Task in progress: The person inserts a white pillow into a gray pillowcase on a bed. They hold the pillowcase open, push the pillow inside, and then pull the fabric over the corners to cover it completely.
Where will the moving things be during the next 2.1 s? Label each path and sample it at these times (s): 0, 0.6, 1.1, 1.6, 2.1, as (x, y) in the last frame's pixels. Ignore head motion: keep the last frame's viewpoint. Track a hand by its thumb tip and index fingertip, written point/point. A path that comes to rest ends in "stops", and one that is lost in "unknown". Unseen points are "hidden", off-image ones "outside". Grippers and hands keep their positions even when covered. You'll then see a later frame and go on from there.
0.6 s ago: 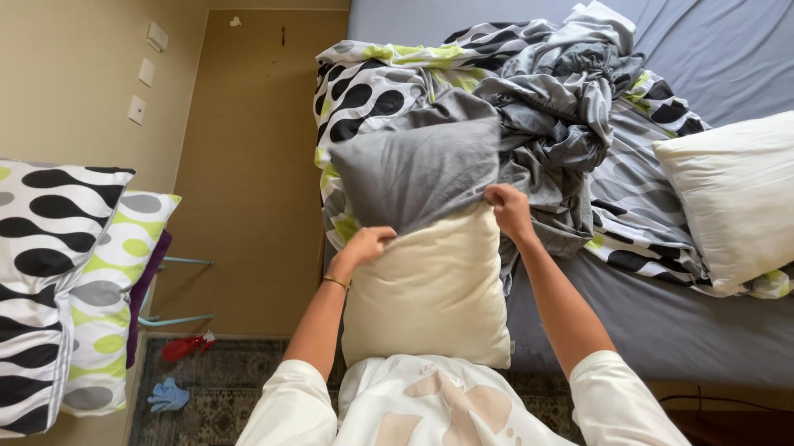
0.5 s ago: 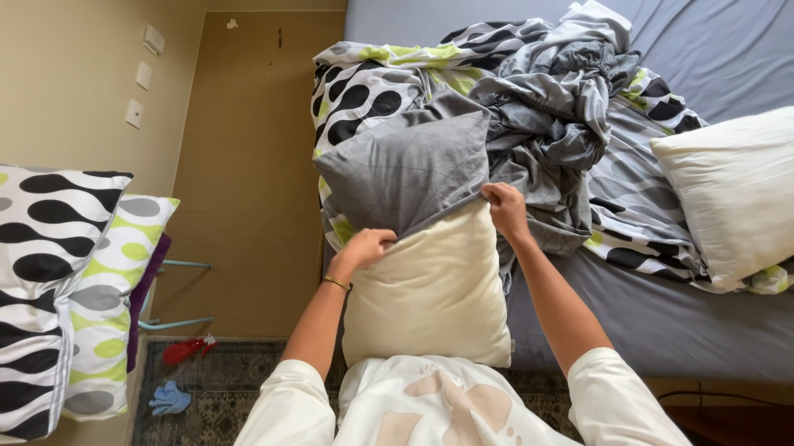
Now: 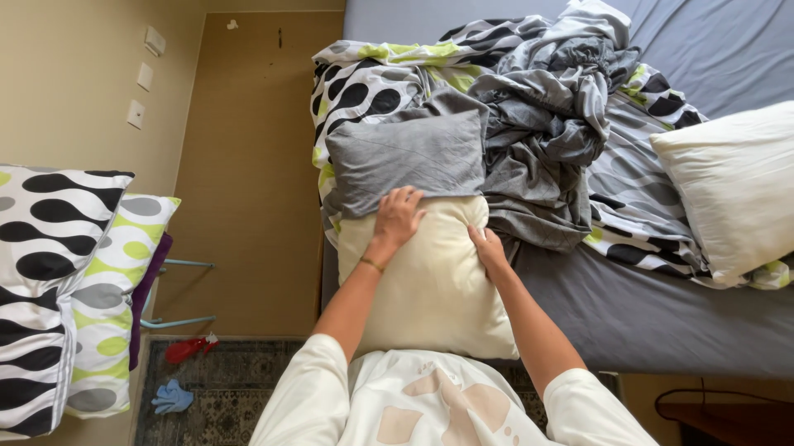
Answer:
white pillow: (428, 273) (441, 259) (423, 265) (417, 274) (417, 287)
gray pillowcase: (407, 159) (427, 88) (412, 114) (411, 132) (414, 155)
left hand: (424, 212)/(423, 194) (400, 164)/(400, 158) (393, 182)/(385, 161) (384, 170)/(387, 167) (381, 194)/(391, 190)
right hand: (464, 226)/(469, 231) (423, 181)/(431, 174) (437, 181)/(439, 176) (447, 190)/(437, 191) (444, 231)/(435, 231)

